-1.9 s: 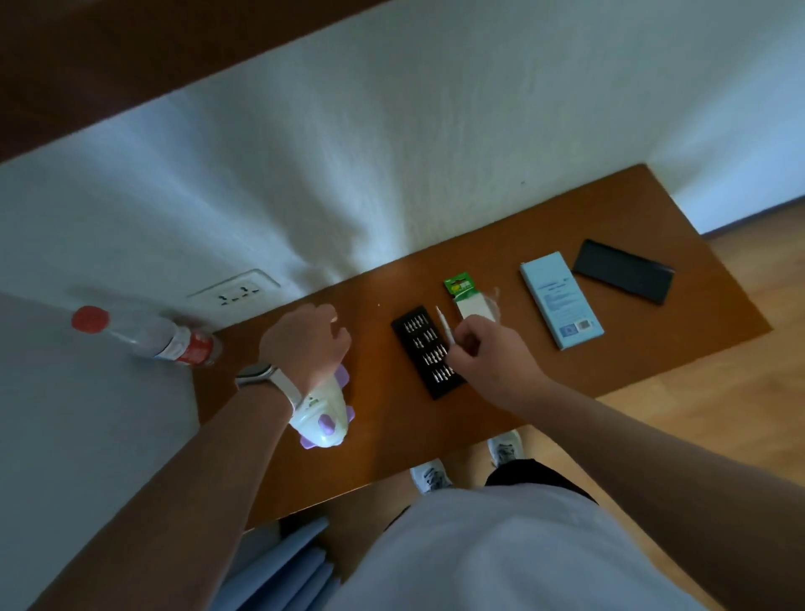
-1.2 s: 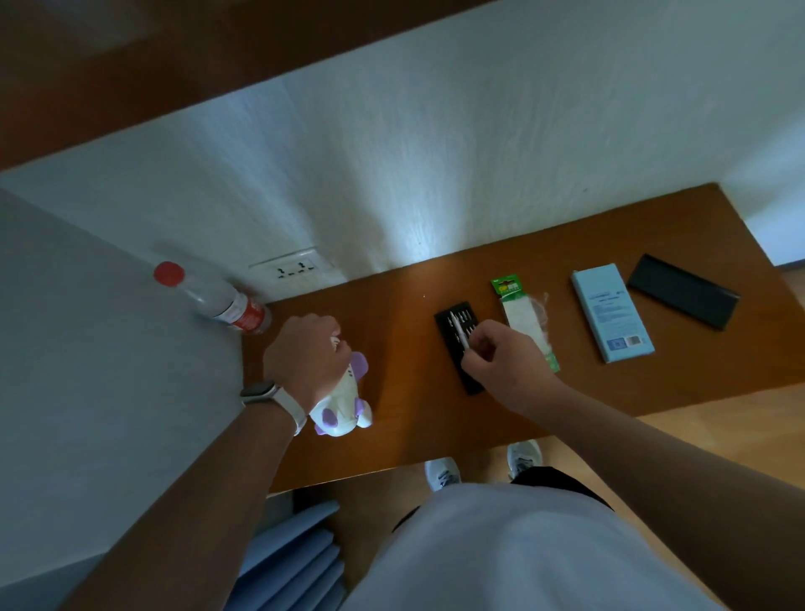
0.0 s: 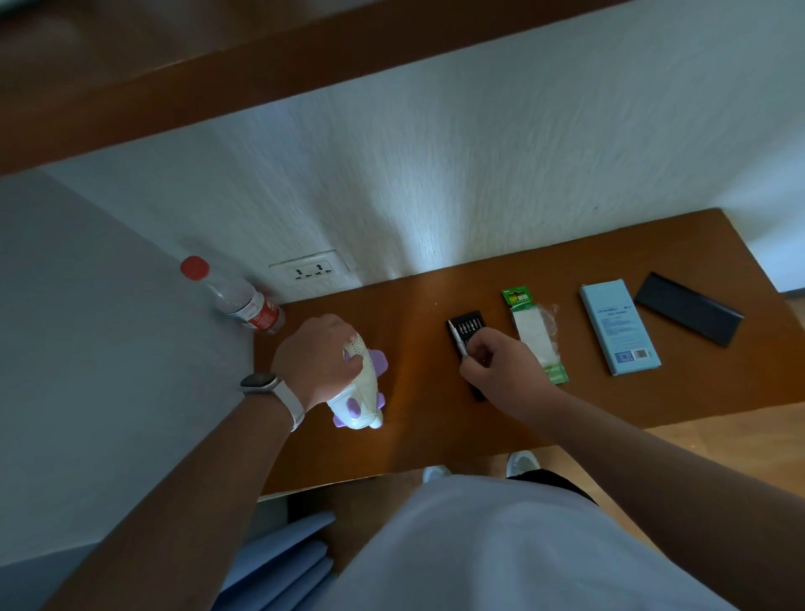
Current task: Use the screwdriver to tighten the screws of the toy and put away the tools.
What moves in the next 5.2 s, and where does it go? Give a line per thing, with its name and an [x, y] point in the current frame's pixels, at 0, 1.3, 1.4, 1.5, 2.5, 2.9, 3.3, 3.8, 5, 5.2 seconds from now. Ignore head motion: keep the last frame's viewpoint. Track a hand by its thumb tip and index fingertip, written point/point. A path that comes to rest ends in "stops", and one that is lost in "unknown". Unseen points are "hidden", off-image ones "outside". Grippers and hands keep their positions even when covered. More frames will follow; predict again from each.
white and purple toy: [353, 384] [344, 368] stops
silver screwdriver handle: [462, 345] [563, 315] [567, 314] [569, 313] [576, 309] [561, 301] [505, 312] [466, 327] [381, 340] [364, 356]
small screwdriver bit: [450, 322] [555, 296] [558, 296] [561, 295] [566, 293] [550, 287] [487, 291] [446, 308] [363, 309] [344, 319]
tiny silver screw: [436, 304] hidden hidden hidden hidden hidden [484, 285] [441, 305] [359, 305] [340, 315]
left hand: [358, 352]/[354, 336] [438, 299]/[428, 298] [437, 300]/[431, 300] [435, 300]/[432, 303] [528, 287]/[530, 279] [518, 278]/[528, 276] [482, 282]/[486, 289] [437, 298]/[445, 302] [323, 335]/[327, 322] [306, 361]/[298, 349]
right hand: [463, 360]/[468, 363] [559, 327]/[564, 328] [562, 328]/[568, 330] [566, 328]/[573, 330] [576, 322]/[582, 324] [559, 316]/[568, 319] [510, 330]/[519, 331] [473, 344]/[480, 345] [379, 342]/[383, 353] [361, 352]/[364, 363]

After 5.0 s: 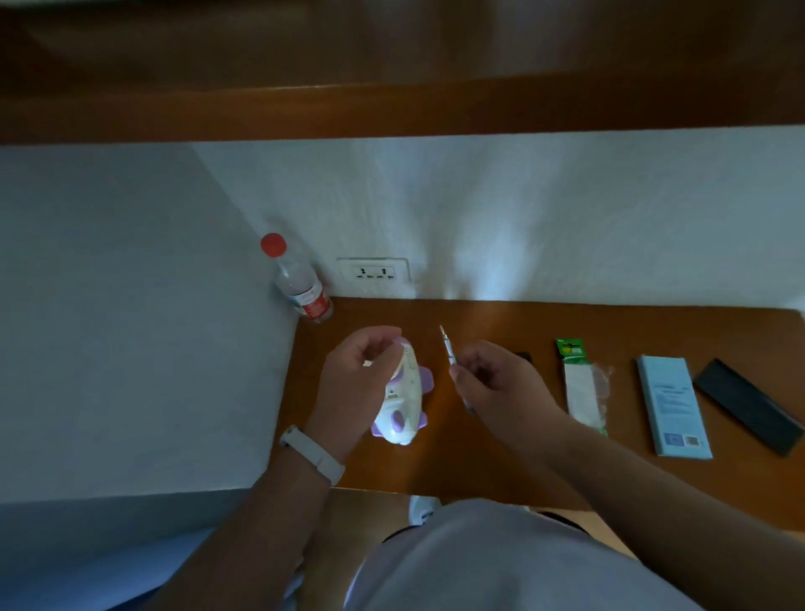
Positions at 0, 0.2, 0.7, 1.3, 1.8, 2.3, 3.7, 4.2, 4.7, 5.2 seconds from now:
white and purple toy: [399, 394] [399, 394] [391, 388] [390, 385] [377, 356] [402, 339] [443, 361] [444, 378] [450, 380] [480, 360]
silver screwdriver handle: [454, 365] [429, 376] [406, 375] [410, 372] [435, 357] [495, 346] [575, 395] [565, 403] [577, 400] [608, 389]
small screwdriver bit: [443, 330] [416, 333] [403, 335] [406, 333] [427, 314] [463, 318] [510, 383] [505, 396] [512, 399] [545, 385]
tiny silver screw: [440, 325] [414, 328] [402, 330] [405, 328] [426, 309] [457, 314] [503, 382] hidden hidden hidden
left hand: [398, 346]/[404, 333] [364, 364]/[358, 350] [383, 386]/[367, 365] [391, 388]/[389, 359] [380, 356]/[365, 328] [410, 338]/[375, 297] [466, 360]/[370, 294] [478, 379]/[372, 301] [484, 382]/[375, 301] [507, 361]/[409, 284]
right hand: [452, 367]/[455, 380] [427, 371]/[427, 382] [406, 364]/[396, 377] [409, 363]/[402, 376] [435, 348]/[426, 361] [495, 350]/[497, 370] [559, 400]/[559, 412] [550, 410]/[570, 415] [559, 405]/[557, 415] [594, 397]/[614, 397]

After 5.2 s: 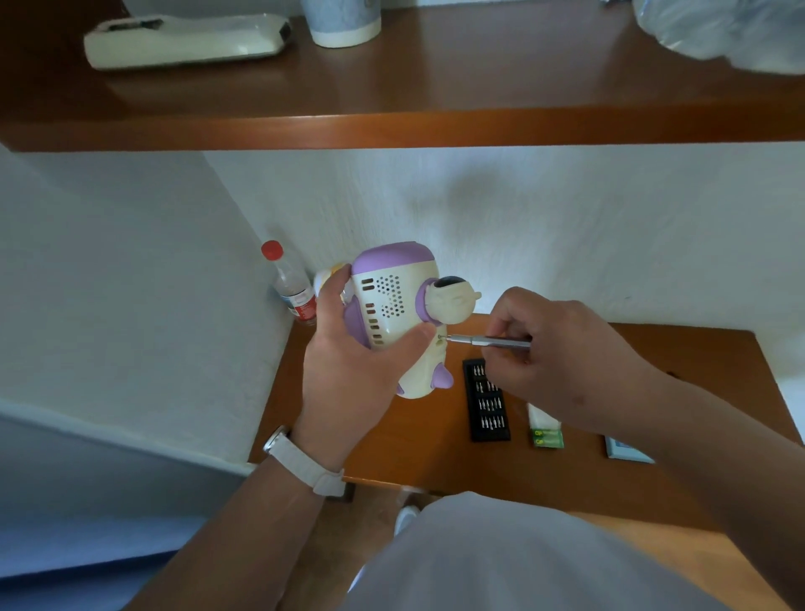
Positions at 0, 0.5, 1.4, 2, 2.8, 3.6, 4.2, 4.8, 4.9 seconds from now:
white and purple toy: [398, 316] [454, 307] [531, 307] [558, 300] [541, 306] [544, 313] [547, 310] [534, 304] [531, 304]
silver screwdriver handle: [492, 341] [550, 332] [635, 329] [662, 324] [646, 328] [660, 331] [655, 330] [640, 318] [635, 319]
small screwdriver bit: [447, 338] [506, 328] [590, 326] [616, 322] [602, 327] [609, 332] [608, 329] [600, 319] [594, 319]
left hand: [425, 323]/[355, 263] [476, 318]/[417, 257] [555, 315]/[489, 255] [580, 306]/[522, 248] [567, 313]/[499, 253] [571, 321]/[502, 261] [573, 314]/[507, 256] [557, 307]/[493, 252] [555, 308]/[491, 254]
right hand: [485, 350]/[493, 345] [536, 334]/[544, 330] [623, 335]/[631, 323] [645, 332]/[658, 319] [639, 334]/[645, 327] [651, 340]/[648, 338] [644, 341]/[653, 327] [629, 330]/[642, 318] [631, 328]/[635, 318]

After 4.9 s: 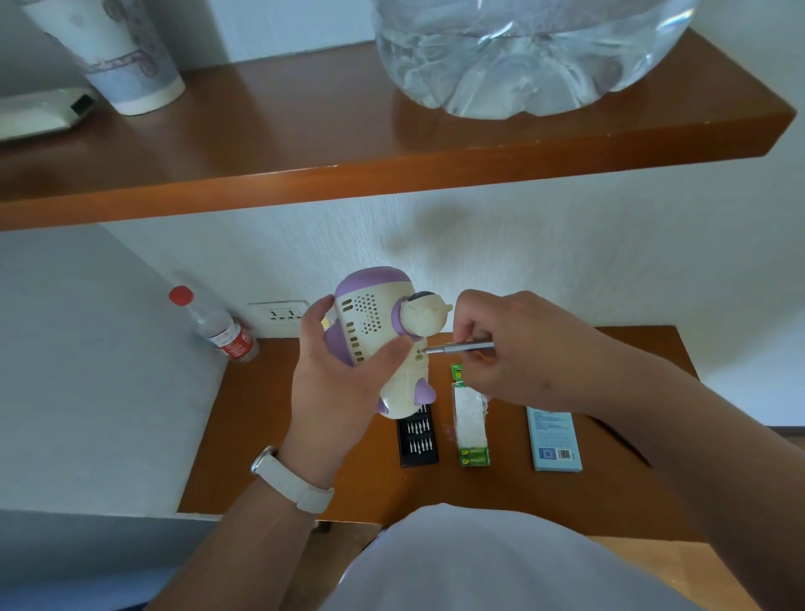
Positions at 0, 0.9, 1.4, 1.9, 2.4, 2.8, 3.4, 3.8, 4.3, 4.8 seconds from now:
white and purple toy: [380, 338] [385, 345] [373, 347] [342, 347] [310, 355] [296, 357] [296, 391] [300, 406] [290, 407] [291, 408]
silver screwdriver handle: [465, 346] [468, 353] [454, 358] [410, 355] [365, 363] [345, 364] [329, 388] [325, 395] [326, 400] [322, 393]
small screwdriver bit: [428, 350] [428, 359] [415, 361] [376, 355] [333, 363] [313, 355] [322, 356] [320, 376] [321, 382] [317, 375]
left hand: [401, 339]/[339, 292] [407, 344]/[346, 295] [393, 348]/[335, 300] [356, 345]/[308, 304] [319, 353]/[279, 313] [292, 352]/[275, 324] [281, 390]/[294, 367] [286, 407]/[297, 385] [273, 403]/[287, 387] [269, 399]/[272, 389]
right hand: [465, 355]/[462, 346] [457, 357]/[467, 358] [449, 364]/[449, 359] [403, 358]/[399, 352] [351, 355]/[368, 371] [339, 368]/[341, 380] [329, 379]/[316, 399] [326, 400]/[313, 412] [326, 405]/[315, 417] [322, 398]/[314, 413]

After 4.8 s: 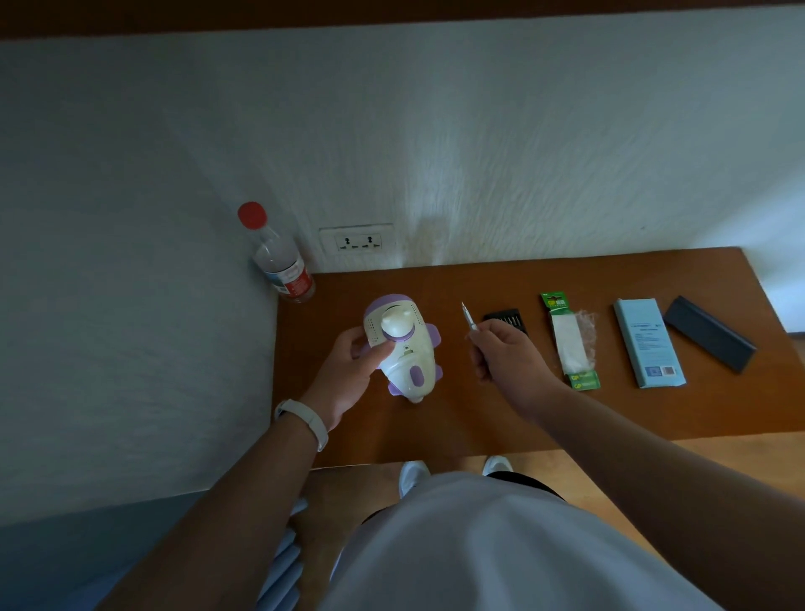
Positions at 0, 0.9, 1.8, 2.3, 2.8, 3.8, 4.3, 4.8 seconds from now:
silver screwdriver handle: [473, 326] [495, 331] [610, 323] [611, 333] [569, 346] [504, 355] stops
black screwdriver bit tray: [507, 324] [507, 324] [507, 324] [507, 324] [507, 324] [507, 324] [507, 324] [517, 352]
small screwdriver bit: [463, 306] [490, 281] [614, 274] [622, 288] [574, 310] [515, 336] [512, 344] hidden
left hand: [389, 338]/[373, 327] [481, 310]/[489, 302] [608, 307]/[617, 294] [619, 306]/[620, 300] [571, 328]/[568, 333] [503, 341]/[498, 344] [503, 348]/[487, 343] [505, 351]/[488, 342]
right hand: [470, 332]/[468, 349] [494, 316]/[476, 335] [623, 292]/[621, 293] [627, 290]/[615, 295] [608, 295]/[604, 301] [520, 335]/[517, 338] [514, 338]/[513, 339] [515, 340]/[513, 328]

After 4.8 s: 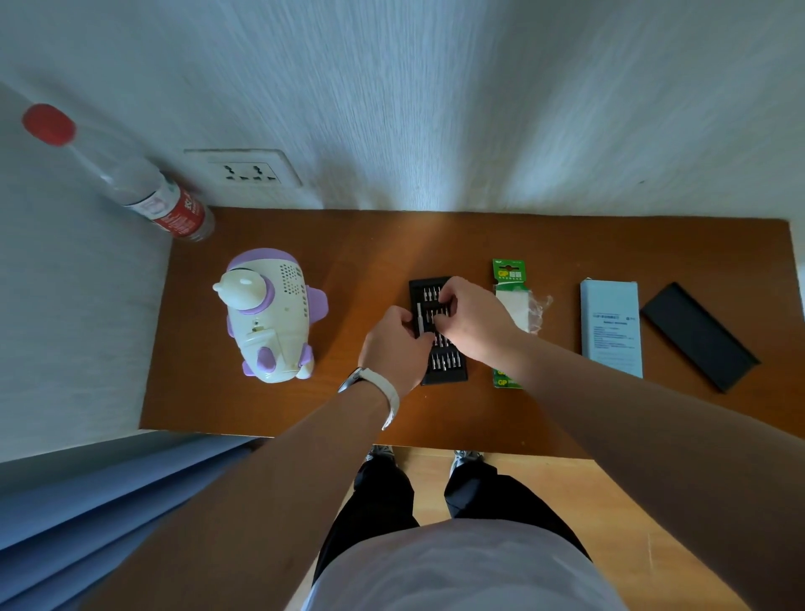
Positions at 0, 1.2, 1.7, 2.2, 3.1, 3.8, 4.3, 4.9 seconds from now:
silver screwdriver handle: [421, 330] [416, 320] [455, 325] [569, 310] [639, 296] [578, 284] [514, 294] [502, 306]
black screwdriver bit tray: [439, 330] [436, 318] [472, 323] [560, 312] [606, 300] [555, 283] [503, 285] [484, 279]
black case sleeve: [699, 336] [699, 336] [699, 336] [699, 336] [684, 345] [687, 335] [642, 350] [599, 358]
left hand: [425, 327]/[409, 313] [415, 319]/[421, 307] [468, 326]/[467, 305] [588, 312]/[581, 294] [664, 298]/[650, 279] [599, 283]/[584, 263] [533, 288]/[514, 268] [519, 296]/[484, 272]
right hand: [439, 315]/[441, 299] [438, 300]/[431, 293] [477, 303]/[472, 293] [666, 311]/[663, 312] [700, 350]/[720, 342] [770, 305]/[691, 290] [663, 322]/[637, 291] [611, 403]/[615, 314]

